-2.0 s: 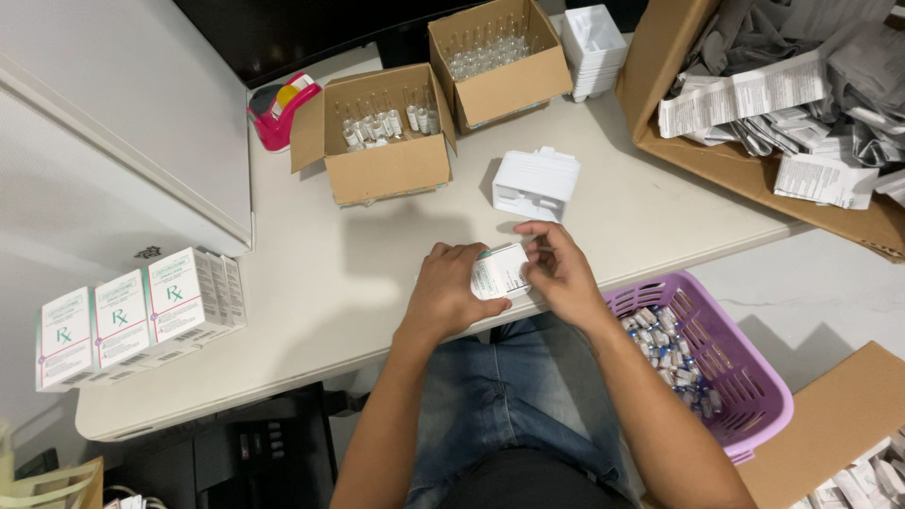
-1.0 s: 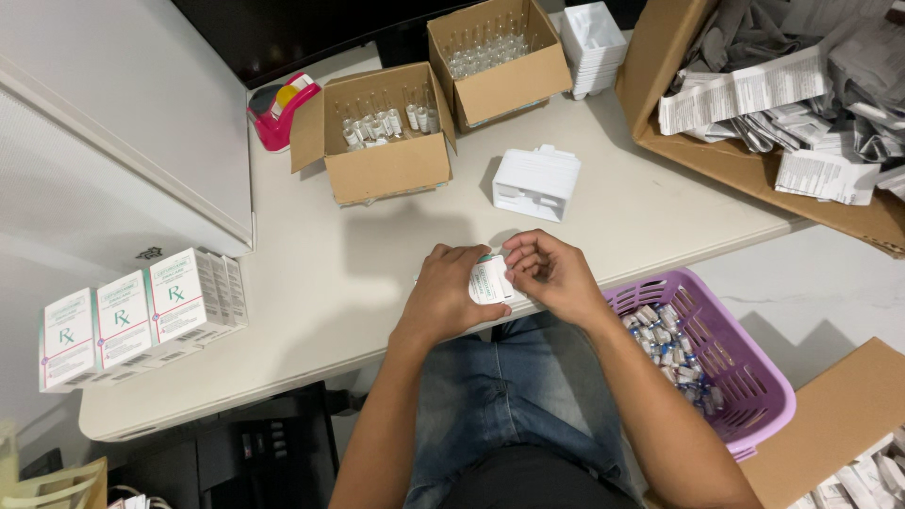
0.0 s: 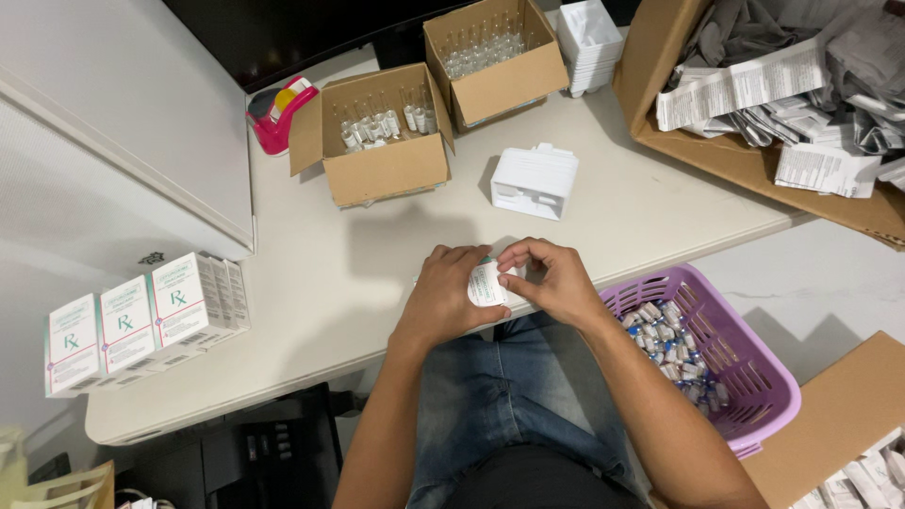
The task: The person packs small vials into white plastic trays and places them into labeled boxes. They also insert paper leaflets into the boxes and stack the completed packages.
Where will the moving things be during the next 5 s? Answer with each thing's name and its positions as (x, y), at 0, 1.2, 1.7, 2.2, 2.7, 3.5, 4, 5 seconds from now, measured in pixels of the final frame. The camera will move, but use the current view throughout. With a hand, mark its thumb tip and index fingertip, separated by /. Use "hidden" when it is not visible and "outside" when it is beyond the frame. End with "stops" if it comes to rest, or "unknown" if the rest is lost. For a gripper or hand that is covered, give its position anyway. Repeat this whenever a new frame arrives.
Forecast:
white Rx medicine carton: (486, 284) (487, 287) (488, 290) (489, 293) (479, 288) (475, 279) (480, 272) (474, 298)
left hand: (503, 317)/(487, 251) (504, 323)/(490, 247) (495, 330)/(484, 253) (506, 325)/(495, 264) (498, 314)/(491, 264) (503, 306)/(479, 257) (505, 291)/(478, 245) (487, 285)/(447, 256)
right hand: (502, 281)/(500, 264) (500, 289)/(498, 263) (495, 290)/(496, 256) (498, 295)/(492, 244) (507, 294)/(499, 243) (502, 288)/(498, 244) (493, 269)/(497, 245) (489, 256)/(486, 246)

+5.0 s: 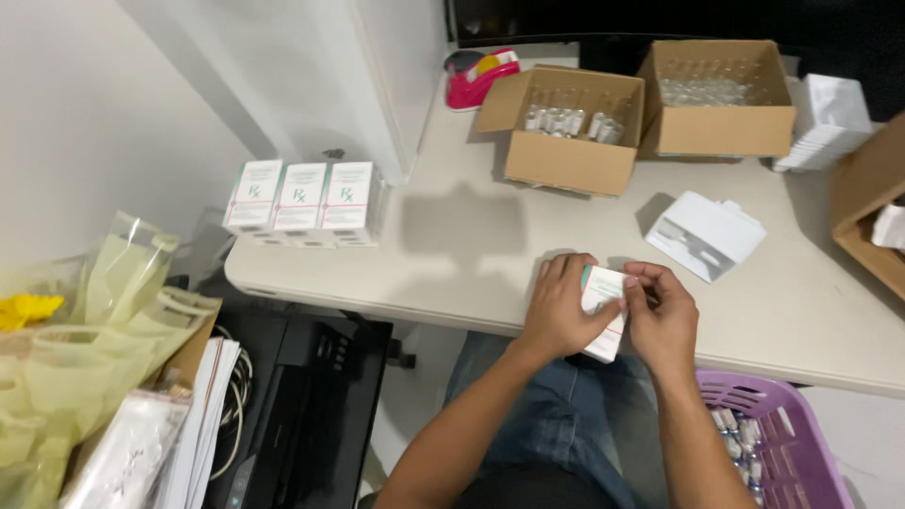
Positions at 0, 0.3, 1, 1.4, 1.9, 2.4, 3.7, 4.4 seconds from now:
white Rx medicine carton: (602, 308) (570, 291) (320, 278) (208, 216) (174, 87) stops
left hand: (619, 303)/(592, 260) (573, 279)/(549, 251) (368, 314)/(287, 271) (259, 244)/(188, 214) (260, 244)/(208, 214) (640, 369)/(643, 324) outside outside
right hand: (630, 279)/(630, 269) (587, 285)/(605, 251) (374, 280)/(371, 257) (228, 281)/(235, 215) (278, 288)/(275, 226) (633, 389)/(663, 339) outside outside

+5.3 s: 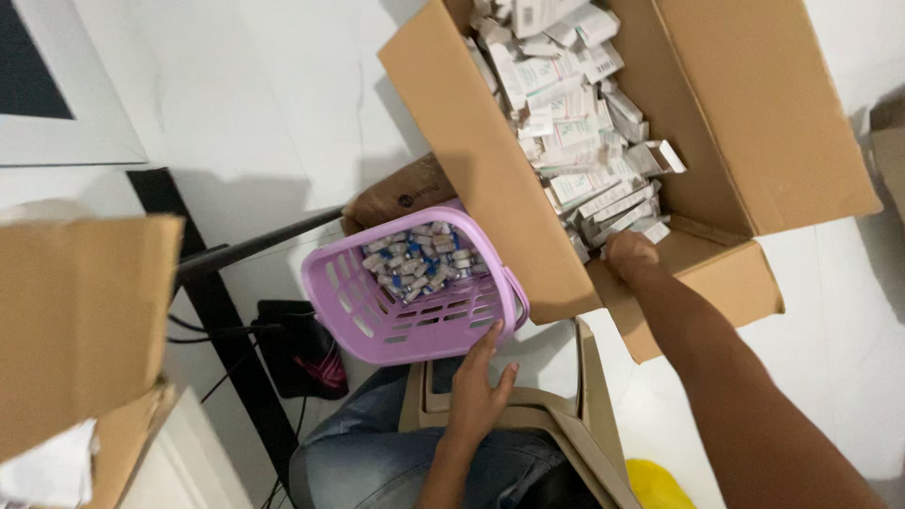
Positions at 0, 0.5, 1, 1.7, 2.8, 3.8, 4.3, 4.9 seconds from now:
white Rx medicine carton: hidden (558, 333) outside outside outside outside outside outside
left hand: (512, 366)/(495, 323) (476, 481)/(445, 434) outside outside outside outside outside outside
right hand: (602, 251)/(612, 246) (565, 292)/(566, 297) outside outside outside outside outside outside

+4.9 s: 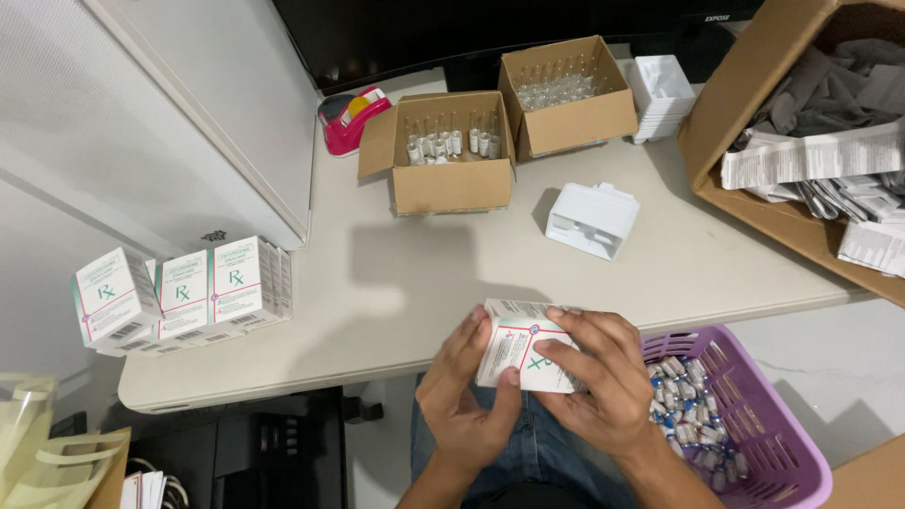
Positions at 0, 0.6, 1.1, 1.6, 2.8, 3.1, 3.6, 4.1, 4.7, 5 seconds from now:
white Rx medicine carton: (532, 349) (523, 336) (510, 304) (501, 289) (458, 288) stops
white plastic tray: (583, 236) (583, 236) (583, 236) (583, 236) (583, 236) (600, 245) (603, 245) (603, 241) (609, 246) (612, 263)
left hand: (507, 368)/(483, 321) (494, 346)/(472, 303) (509, 326)/(463, 273) (491, 306)/(450, 259) (573, 240)/(577, 202) (570, 238)/(580, 225) (573, 246)/(588, 227) (572, 254)/(591, 226) (580, 243)/(579, 213) (586, 257)/(581, 239)
right hand: (522, 370)/(546, 341) (514, 367)/(536, 323) (542, 327)/(549, 305) (545, 282)/(565, 269) (619, 246)/(609, 236) (623, 244)/(618, 237) (626, 243)/(622, 237) (628, 244)/(624, 241) (644, 237)/(656, 235) (643, 236)/(653, 236)

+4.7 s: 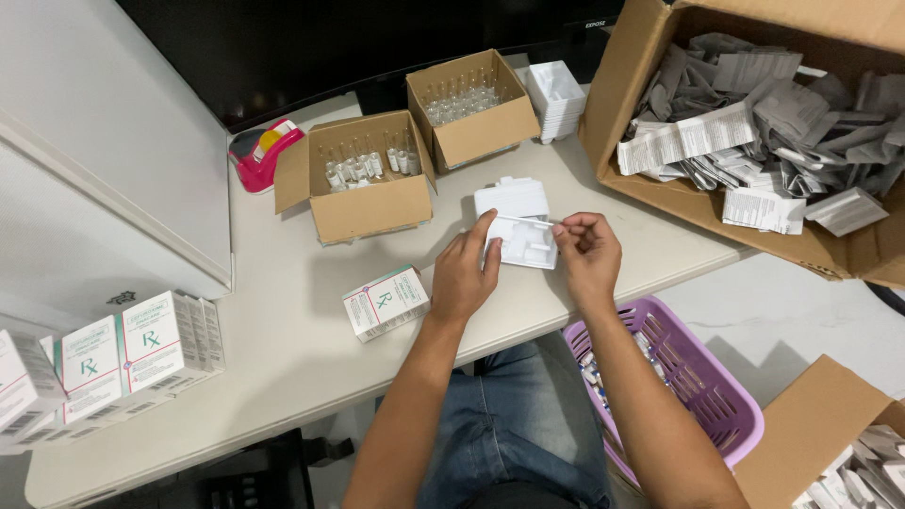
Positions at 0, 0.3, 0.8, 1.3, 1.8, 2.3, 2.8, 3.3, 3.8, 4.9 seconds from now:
white plastic tray: (522, 242) (527, 257) (514, 282) (498, 287) (497, 286) (498, 283) (501, 280) (502, 280) (508, 282) (491, 264)
glass ampoule with white label: hidden hidden hidden hidden hidden hidden (357, 144) (460, 226) (511, 250) (532, 241)
left hand: (499, 243)/(493, 215) (506, 256)/(499, 240) (504, 283)/(493, 275) (525, 316)/(500, 281) (475, 269)/(467, 249) (335, 154)/(337, 137) (336, 128)/(337, 126) (431, 199)/(429, 200) (491, 230)/(481, 219) (511, 293)/(466, 250)
right hand: (557, 229)/(566, 225) (555, 229)/(564, 227) (565, 227)/(562, 228) (509, 275)/(512, 262) (509, 292)/(504, 265) (511, 290)/(507, 261) (514, 285)/(510, 258) (519, 271)/(517, 254) (524, 271)/(524, 245) (550, 257)/(551, 241)

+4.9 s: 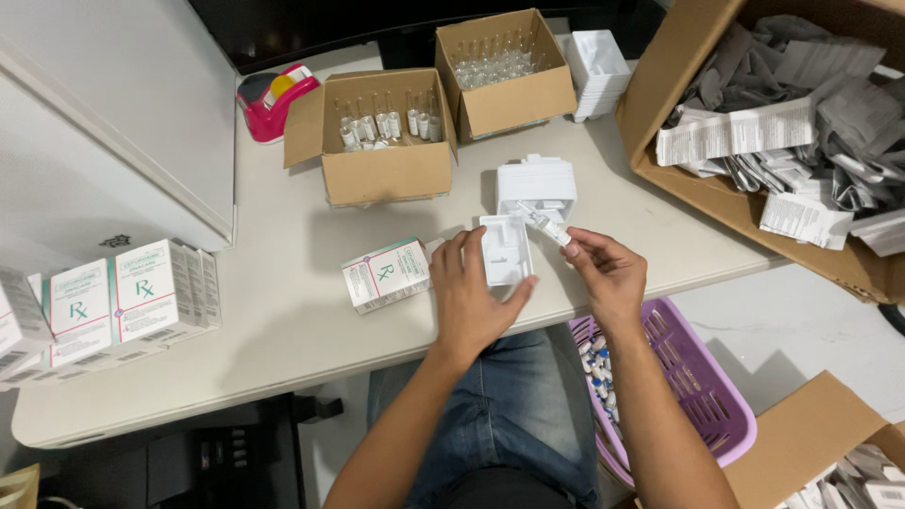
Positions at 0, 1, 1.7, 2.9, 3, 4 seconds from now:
white plastic tray: (505, 250) (501, 258) (498, 258) (498, 264) (496, 264) (524, 262)
glass ampoule with white label: (552, 229) (545, 238) (498, 274) (490, 277) (487, 275) (511, 274)
left hand: (523, 283)/(480, 233) (485, 289)/(484, 231) (477, 277)/(465, 234) (475, 264)/(472, 239) (476, 263)/(474, 240) (501, 272)/(506, 256)
right hand: (569, 248)/(572, 231) (564, 252)/(564, 237) (516, 297)/(519, 275) (495, 297)/(514, 238) (490, 298)/(495, 249) (509, 295)/(514, 249)

